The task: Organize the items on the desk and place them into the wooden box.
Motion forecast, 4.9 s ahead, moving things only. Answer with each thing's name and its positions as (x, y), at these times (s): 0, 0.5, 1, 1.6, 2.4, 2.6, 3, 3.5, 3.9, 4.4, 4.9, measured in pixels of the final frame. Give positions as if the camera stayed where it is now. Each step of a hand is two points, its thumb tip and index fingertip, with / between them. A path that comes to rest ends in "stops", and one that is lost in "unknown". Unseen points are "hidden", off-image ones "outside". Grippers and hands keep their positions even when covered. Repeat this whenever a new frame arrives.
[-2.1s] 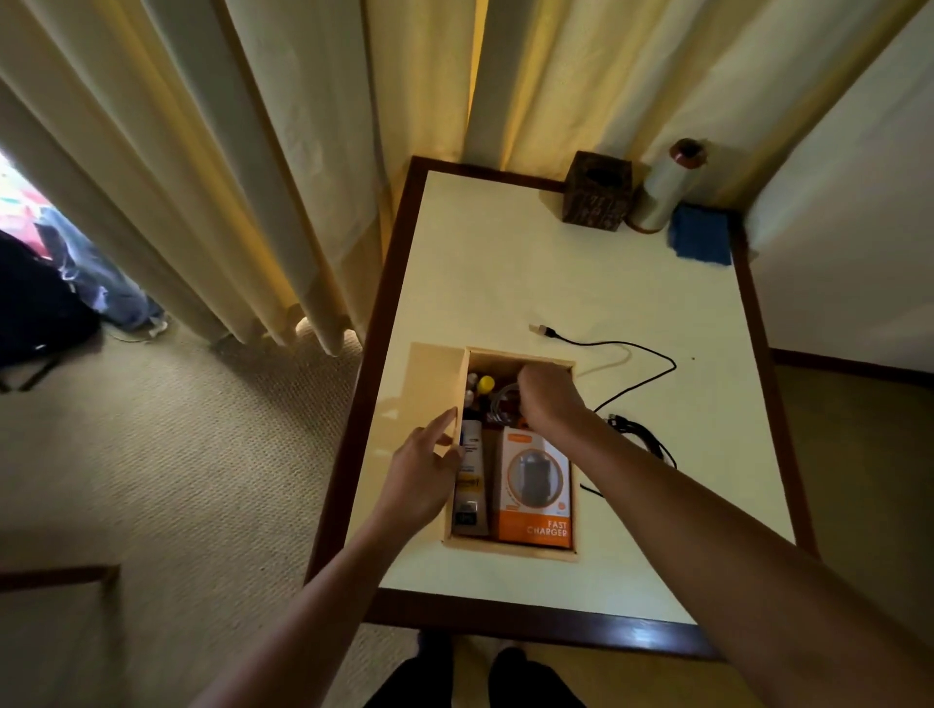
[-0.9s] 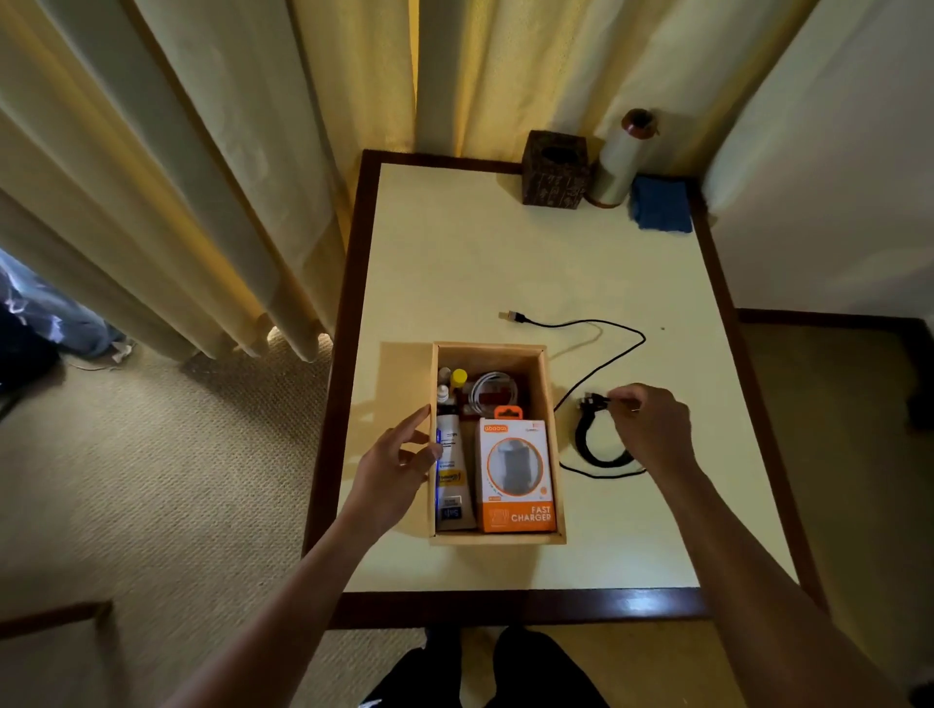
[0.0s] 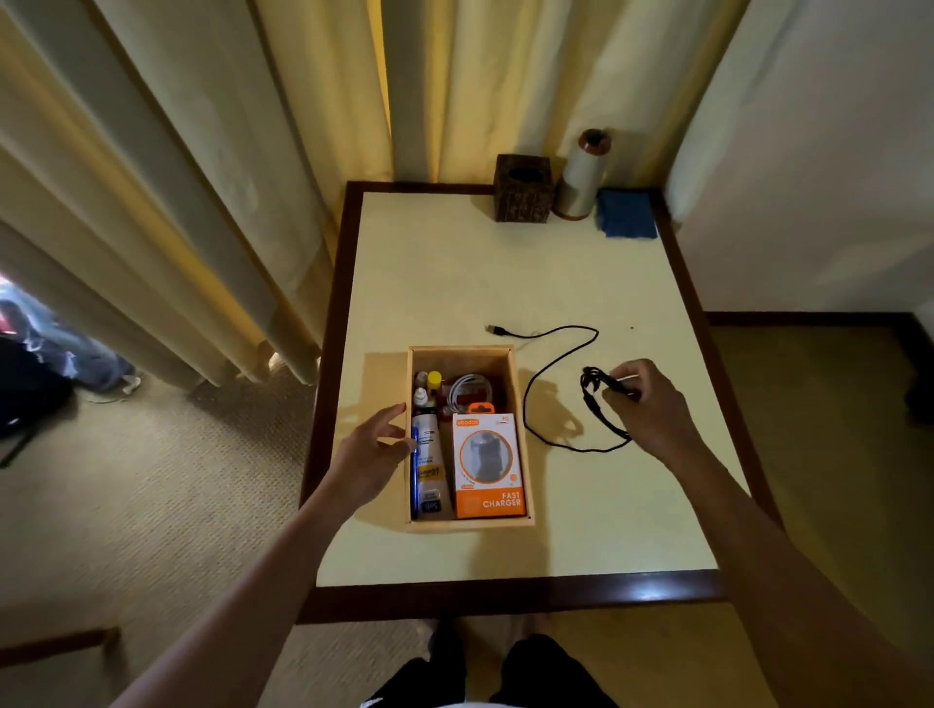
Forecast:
black multi-head USB cable: (604, 400) (758, 327) outside outside outside outside outside outside outside outside outside
left hand: (414, 441)/(404, 404) (624, 301)/(611, 232) (779, 143)/(761, 157) outside (765, 110)/(760, 26) (812, 54)/(784, 90) outside/(838, 25) outside outside outside outside
right hand: (606, 392)/(613, 379) (681, 307)/(683, 271) (849, 184)/(830, 179) (849, 288)/(787, 291) outside outside (843, 67)/(820, 82) (815, 159)/(807, 164) (849, 139)/(778, 195) (726, 157)/(733, 157) outside

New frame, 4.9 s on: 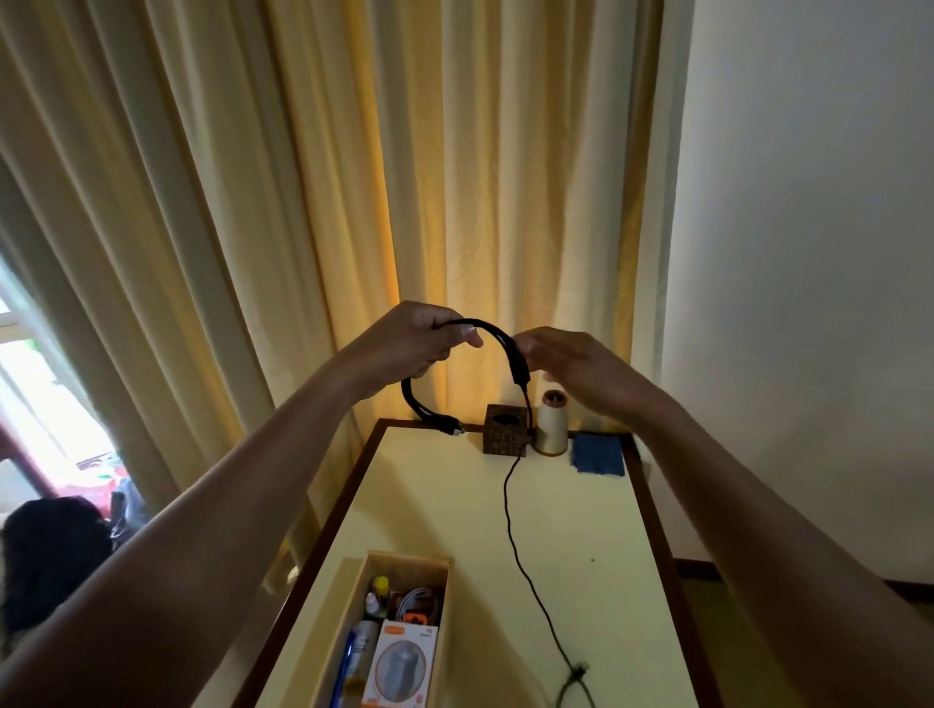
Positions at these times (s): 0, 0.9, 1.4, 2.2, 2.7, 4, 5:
black multi-head USB cable: (470, 358) (439, 287) (446, 338) (472, 367) (484, 333) (481, 373) (472, 369)
left hand: (469, 327)/(479, 343) (364, 263)/(392, 258) (459, 301)/(462, 284) (457, 341)/(485, 346) (498, 327)/(500, 306) (490, 366)/(498, 367) (490, 375)/(491, 368)
right hand: (523, 343)/(508, 353) (535, 352)/(530, 358) (480, 412)/(467, 419) (551, 359)/(536, 359) (503, 401)/(490, 397) (511, 371)/(511, 373) (505, 448)/(488, 433)

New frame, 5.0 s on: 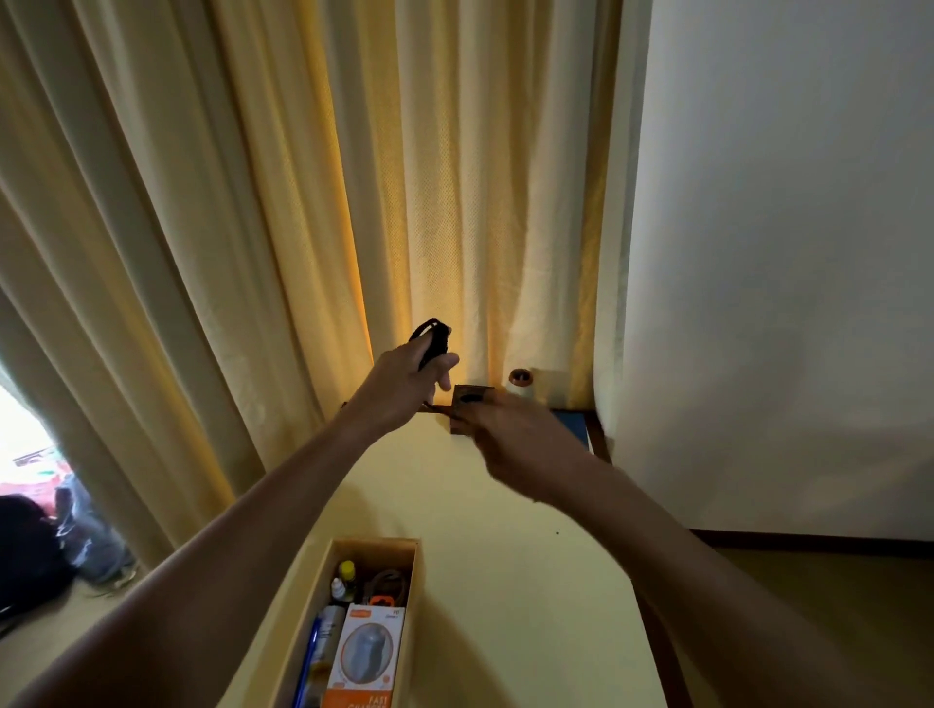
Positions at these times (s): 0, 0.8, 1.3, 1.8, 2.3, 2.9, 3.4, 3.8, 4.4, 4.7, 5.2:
black multi-head USB cable: (432, 347) (467, 402) (451, 409) (436, 410) (393, 418) (365, 471) (373, 543) (372, 578) (365, 582) (368, 586) (363, 589)
left hand: (450, 354)/(452, 346) (460, 377)/(469, 390) (441, 387)/(445, 390) (422, 382)/(424, 396) (377, 396)/(390, 394) (349, 456)/(361, 463) (322, 563)/(315, 548) (310, 620)/(314, 596) (306, 623)/(312, 598) stops
right hand: (467, 427)/(449, 412) (509, 383)/(492, 382) (485, 389)/(465, 396) (442, 422)/(436, 415) (430, 450)/(421, 435) (383, 482)/(378, 470) (392, 545)/(379, 527) (392, 569)/(379, 557) (390, 579)/(380, 555) (391, 585)/(386, 581) (371, 577)/(374, 589)

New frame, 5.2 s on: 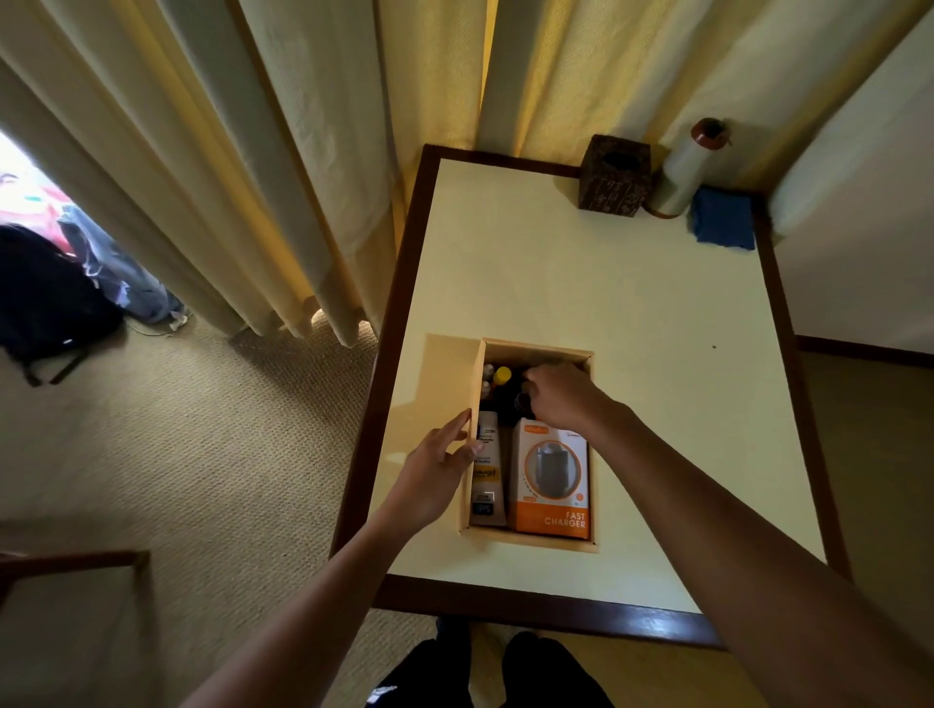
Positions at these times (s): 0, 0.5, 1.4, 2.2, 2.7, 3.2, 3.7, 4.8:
black multi-head USB cable: (520, 397) (473, 407) stops
open wooden box: (533, 444) (532, 444) (552, 522) (401, 500) (201, 382) (286, 242) (416, 149) (497, 118)
left hand: (477, 439)/(468, 404) (473, 436)/(468, 409) (469, 552)/(444, 505) (279, 536)/(272, 489) (84, 398)/(109, 361) (193, 241)/(211, 207) (334, 141)/(341, 113) (443, 147)/(446, 119)
right hand: (530, 387)/(531, 398) (558, 361)/(558, 362) (639, 576)/(645, 561) (498, 544)/(498, 530) (237, 449)/(311, 419) (311, 302)/(375, 294) (448, 201)/(507, 208) (539, 172)/(578, 173)

